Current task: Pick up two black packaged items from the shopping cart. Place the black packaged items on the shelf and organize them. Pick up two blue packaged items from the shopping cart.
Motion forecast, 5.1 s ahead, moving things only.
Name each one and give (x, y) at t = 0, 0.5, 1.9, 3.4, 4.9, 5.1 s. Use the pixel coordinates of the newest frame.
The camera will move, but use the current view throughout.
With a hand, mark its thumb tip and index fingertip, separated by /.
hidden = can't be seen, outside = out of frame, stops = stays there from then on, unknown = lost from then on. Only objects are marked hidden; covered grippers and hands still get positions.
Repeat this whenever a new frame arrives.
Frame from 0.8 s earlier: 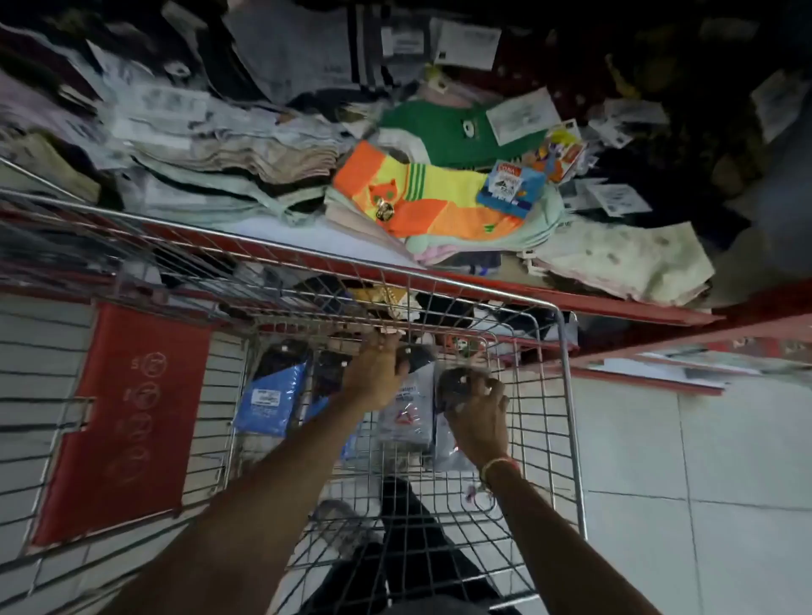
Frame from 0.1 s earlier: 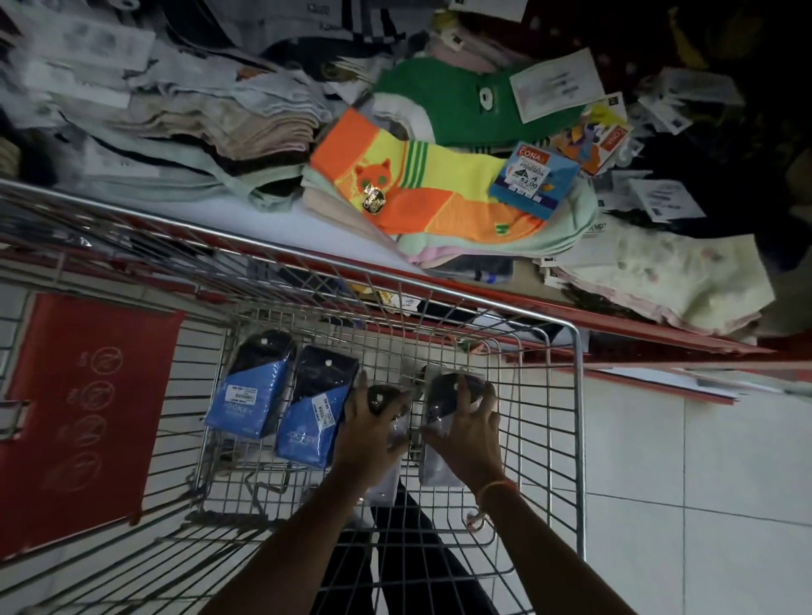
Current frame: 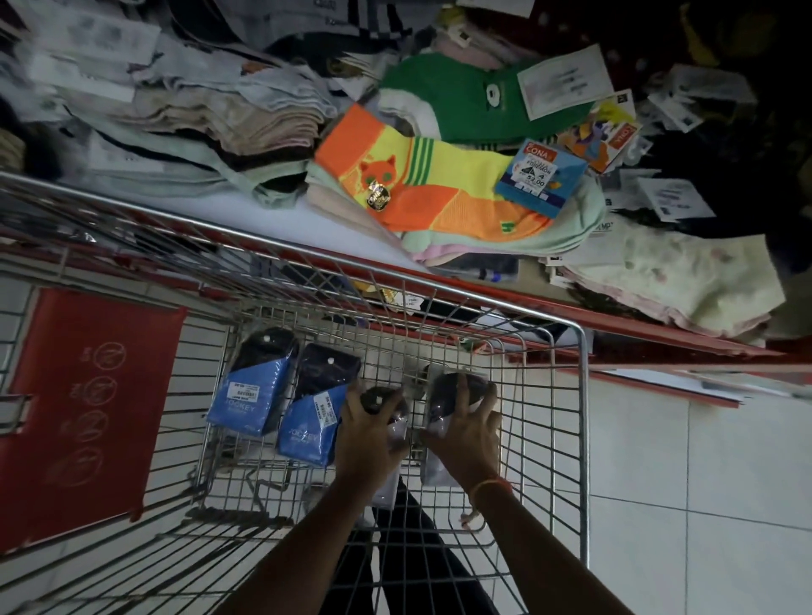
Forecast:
blue and black Jockey sock pack: (252, 383) (252, 383) hidden hidden (259, 374) (255, 399)
left hand: (416, 440)/(402, 385) (407, 434)/(372, 375) unknown

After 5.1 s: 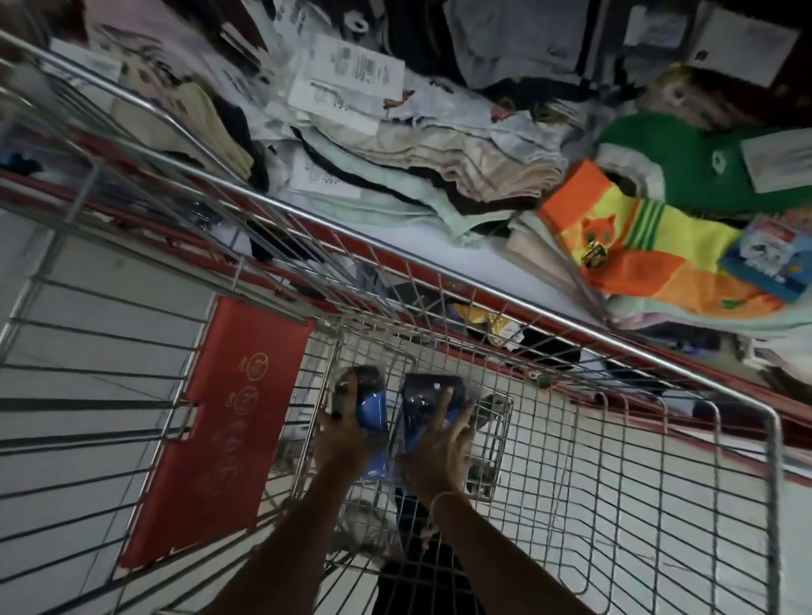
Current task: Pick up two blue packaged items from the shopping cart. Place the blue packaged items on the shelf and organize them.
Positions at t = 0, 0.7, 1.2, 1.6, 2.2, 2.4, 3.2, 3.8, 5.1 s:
blue and black Jockey sock pack: (363, 421) (360, 456) (390, 496) hidden hidden hidden hidden hidden hidden
blue and navy Jockey sock pack with white hook: (429, 421) (448, 443) (563, 491) hidden hidden hidden hidden hidden hidden
left hand: (388, 434)/(349, 377) (396, 473)/(347, 391) (450, 507)/(373, 376) unknown
right hand: (387, 444)/(457, 389) (422, 461)/(449, 388) (505, 523)/(647, 463) unknown

